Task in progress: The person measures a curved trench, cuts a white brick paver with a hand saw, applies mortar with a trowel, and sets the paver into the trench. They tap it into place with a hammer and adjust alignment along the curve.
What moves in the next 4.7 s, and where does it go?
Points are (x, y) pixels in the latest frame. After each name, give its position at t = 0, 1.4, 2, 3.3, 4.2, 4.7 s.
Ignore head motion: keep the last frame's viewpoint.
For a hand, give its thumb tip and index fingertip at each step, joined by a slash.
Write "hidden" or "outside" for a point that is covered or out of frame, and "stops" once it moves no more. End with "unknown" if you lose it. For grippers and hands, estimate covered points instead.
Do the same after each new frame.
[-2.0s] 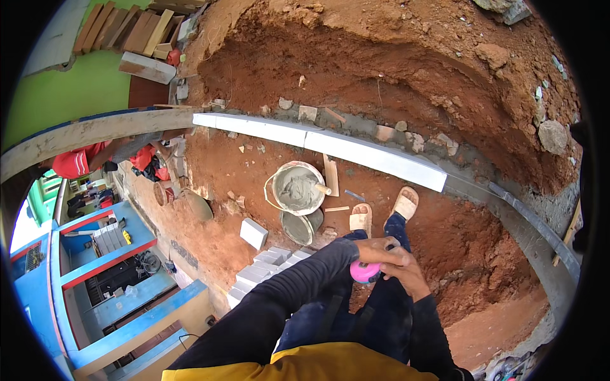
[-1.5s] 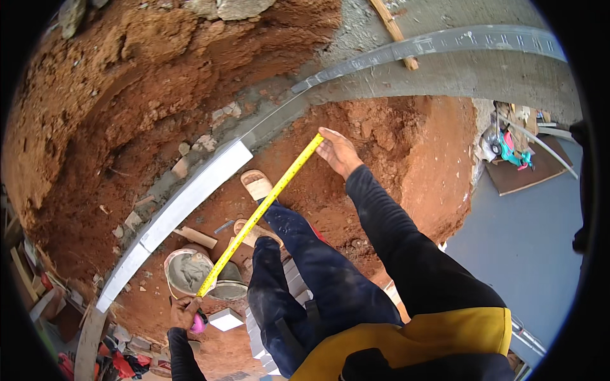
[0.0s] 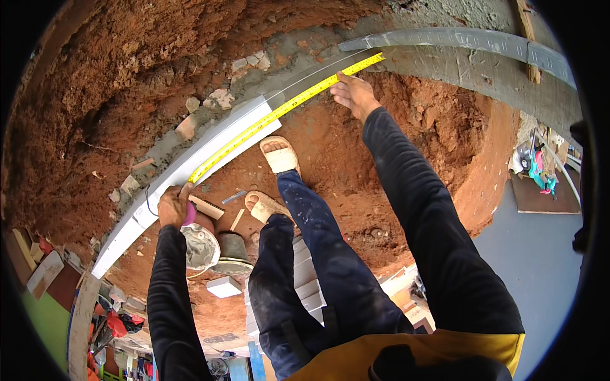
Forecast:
pink tape measure with yellow blade: (188, 213) (194, 218) (315, 326) (389, 373) (403, 376) (414, 359)
left hand: (189, 185)/(184, 195) (198, 188)/(194, 194) (283, 334)/(295, 317) (391, 373)/(384, 366) (399, 374)/(395, 369) (410, 366)/(407, 361)
right hand: (339, 74)/(336, 79) (351, 75)/(348, 79) (262, 298)/(271, 290) outside outside (369, 378)/(367, 377)

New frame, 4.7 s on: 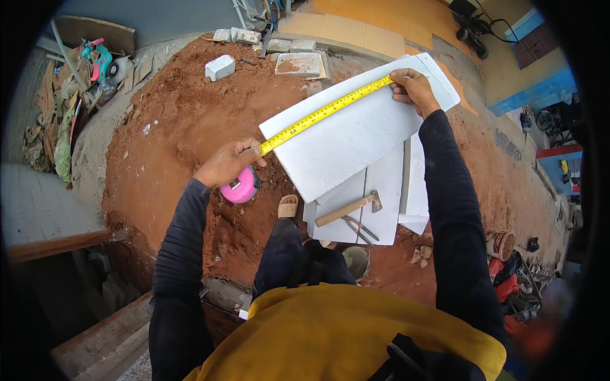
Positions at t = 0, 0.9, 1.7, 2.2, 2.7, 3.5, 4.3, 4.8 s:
pink tape measure with yellow blade: (239, 185) (240, 179) (237, 176) (232, 174) (233, 176) (252, 207) (258, 208) (258, 211)
left hand: (258, 152)/(263, 155) (257, 143)/(262, 148) (256, 143)/(259, 150) (254, 141)/(258, 146) (254, 145)/(259, 148) (272, 175)/(277, 179) (278, 179)/(282, 178) (278, 180)/(282, 183)
right hand: (391, 74)/(391, 77) (390, 75)/(388, 76) (391, 74)/(388, 76) (385, 72)/(384, 74) (382, 73)/(382, 76) (402, 96)/(401, 99) (406, 99)/(404, 102) (406, 101)/(405, 104)

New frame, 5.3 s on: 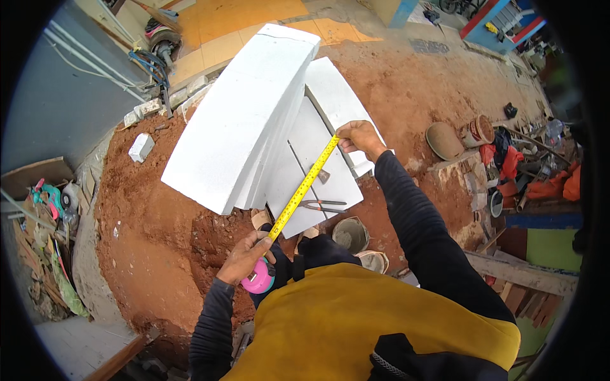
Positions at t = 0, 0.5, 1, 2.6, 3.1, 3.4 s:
pink tape measure with yellow blade: (258, 276) (295, 239) (316, 172) hidden hidden hidden
left hand: (267, 240)/(270, 241) (296, 213)/(284, 209) (227, 261)/(217, 251) (395, 201)/(390, 199) (437, 178)/(432, 177) (432, 200)/(418, 203)
right hand: (339, 132)/(338, 134) (300, 228)/(287, 224) (317, 182)/(329, 182) (396, 300)/(391, 298) (474, 252)/(469, 255) (475, 225)/(472, 226)

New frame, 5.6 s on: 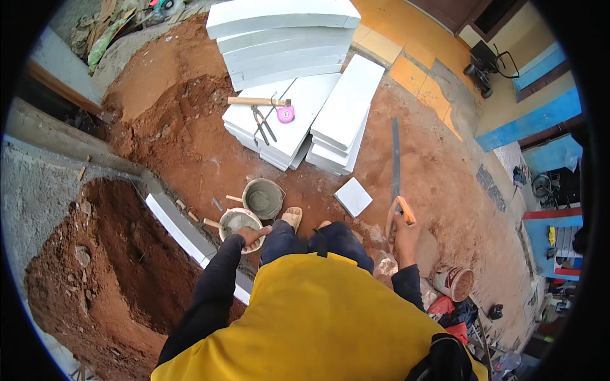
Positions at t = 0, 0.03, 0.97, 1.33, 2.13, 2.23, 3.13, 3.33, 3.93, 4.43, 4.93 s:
hand saw with orange handle: (396, 181) (394, 184) (331, 58) (310, 35) (308, 38) (307, 33) (309, 40) (306, 41) (313, 54) (307, 32) (304, 18)
left hand: (268, 231)/(258, 241) (270, 233)/(261, 244) (258, 58)/(251, 43) (291, 22)/(279, 7) (299, 23)/(282, 8) (299, 22)/(282, 8) (285, 2)/(279, 0) stops
right hand: (398, 211)/(403, 202) (396, 212)/(401, 203) (332, 109)/(341, 95) (310, 72)/(322, 62) (312, 73)/(322, 64) (311, 70)/(320, 59) (314, 76)/(323, 67) (311, 79)/(320, 69) (316, 81)/(326, 72) (313, 65)/(322, 55) (313, 53)/(320, 45)

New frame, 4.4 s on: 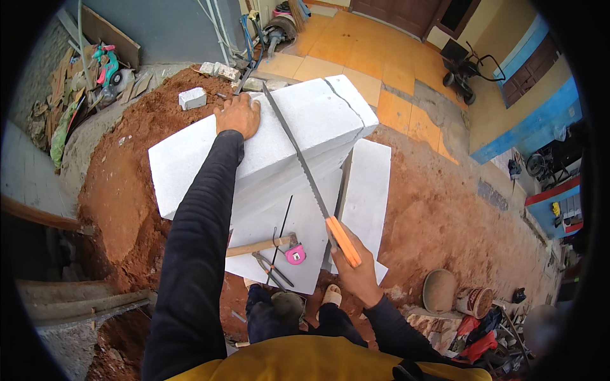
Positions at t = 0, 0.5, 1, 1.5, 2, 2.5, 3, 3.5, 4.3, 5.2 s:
hand saw with orange handle: (311, 179) (301, 157) (318, 185) (313, 176) (301, 153) (315, 182) (326, 210) (310, 178) (301, 161) (311, 175)
right hand: (337, 253)/(343, 227) (334, 236)/(337, 209) (342, 243)/(344, 217) (340, 234)/(341, 208) (331, 215)/(333, 191) (341, 236)/(343, 215) (343, 255)/(348, 231) (336, 238)/(339, 216) (328, 208)/(328, 194) (339, 235)/(341, 219)

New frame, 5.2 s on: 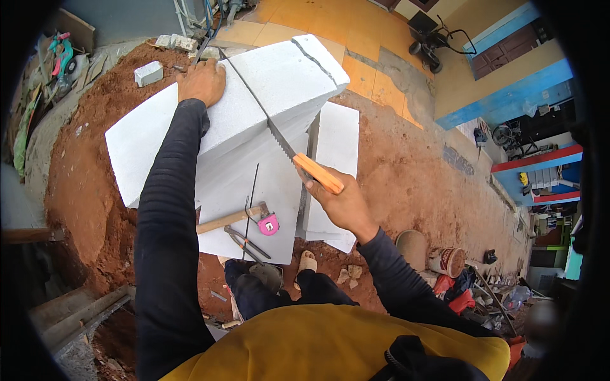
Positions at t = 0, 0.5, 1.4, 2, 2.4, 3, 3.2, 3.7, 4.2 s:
hand saw with orange handle: (282, 140) (284, 151) (292, 157) (279, 141) (278, 139) (288, 151) (276, 132) (283, 146) (365, 141)
large white block with cracked end: (229, 107) (228, 107) (228, 114) (229, 109) (227, 106) (227, 111) (226, 108) (213, 110) (205, 107)
left hand: (220, 68)/(212, 62) (218, 68)/(209, 64) (221, 67)/(212, 60) (216, 70)/(206, 64) (216, 71)/(206, 65) (219, 69)/(211, 68) (218, 70)/(210, 66) (163, 110)/(141, 99) (123, 165)/(133, 164)
right hand: (317, 202)/(317, 185) (315, 210)/(314, 192) (314, 196)/(312, 171) (309, 196)/(307, 178) (306, 189)/(305, 172) (309, 180)/(309, 166) (301, 167)/(299, 158) (312, 187)/(311, 173) (370, 221)/(382, 197)

